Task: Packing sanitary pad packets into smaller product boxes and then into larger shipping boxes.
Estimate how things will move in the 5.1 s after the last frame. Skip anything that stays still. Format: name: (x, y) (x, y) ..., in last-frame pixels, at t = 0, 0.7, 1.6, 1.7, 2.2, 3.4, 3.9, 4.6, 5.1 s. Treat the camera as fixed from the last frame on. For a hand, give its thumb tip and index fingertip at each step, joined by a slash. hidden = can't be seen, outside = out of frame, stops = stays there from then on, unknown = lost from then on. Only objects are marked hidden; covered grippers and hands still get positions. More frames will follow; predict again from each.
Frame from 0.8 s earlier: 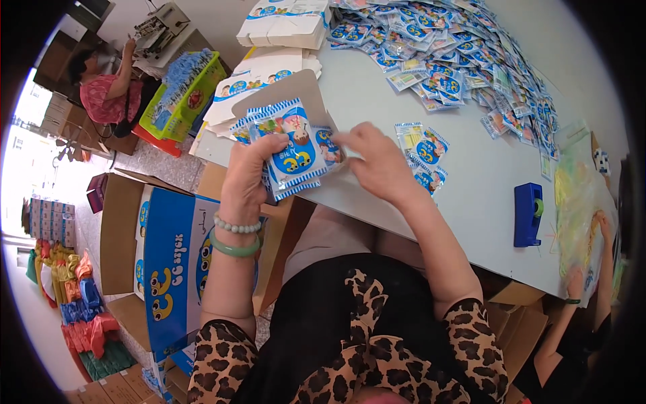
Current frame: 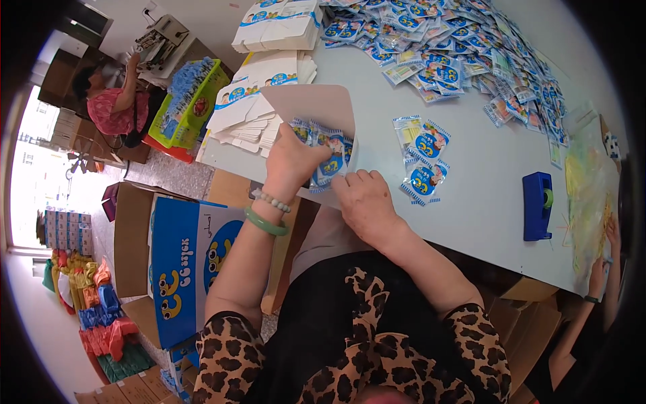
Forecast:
small white and blue product box: (321, 157) (319, 152) (320, 153) (323, 152) (343, 164) (353, 171) (351, 168) (351, 162) (350, 161)
stack of blue packets: (325, 157) (324, 155) (319, 157) (319, 157) (340, 171) hidden hidden hidden hidden
left hand: (329, 149)/(293, 134) (320, 153)/(305, 123) (287, 145)/(281, 132) (298, 148)/(289, 130) (298, 154)/(311, 149) (336, 212)/(342, 164) (346, 194)/(346, 163) (356, 201)/(345, 166) (353, 193)/(351, 169)
right hand: (348, 196)/(344, 192) (345, 186)/(341, 175) (377, 162)/(379, 144) (375, 161)/(377, 145) (371, 160)/(376, 135) (382, 165)/(372, 154) (386, 186)/(363, 164) (377, 195)/(364, 167) (371, 186)/(363, 170)

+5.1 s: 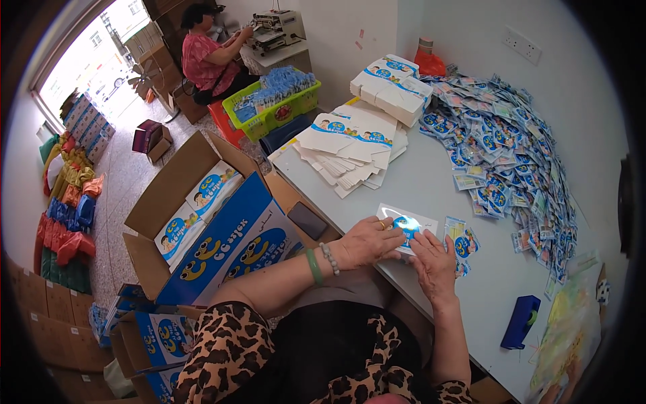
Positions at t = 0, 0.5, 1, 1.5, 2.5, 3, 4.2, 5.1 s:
small white and blue product box: (406, 232) (404, 235) (399, 227) (400, 230) (404, 227) (404, 228) (402, 225) (412, 219)
blue tape dispenser: (520, 322) (520, 322) (520, 322) (520, 322) (520, 322) (511, 322) (502, 323) (505, 317)
strip of clear tape: hidden hidden hidden hidden (513, 346) (509, 344) (509, 347) (415, 242)
left hand: (396, 258)/(403, 239) (388, 263)/(400, 244) (375, 255)/(391, 238) (384, 249)/(405, 221) (392, 247)/(410, 221) (393, 246)/(411, 221) (382, 245)/(406, 220) (406, 246)/(411, 228)
right hand: (412, 259)/(412, 244) (413, 261)/(412, 249) (406, 265)/(404, 252) (509, 317)/(519, 313) (516, 349)/(519, 343) (511, 355)/(511, 354) (507, 350)/(504, 351) (413, 242)/(413, 249)

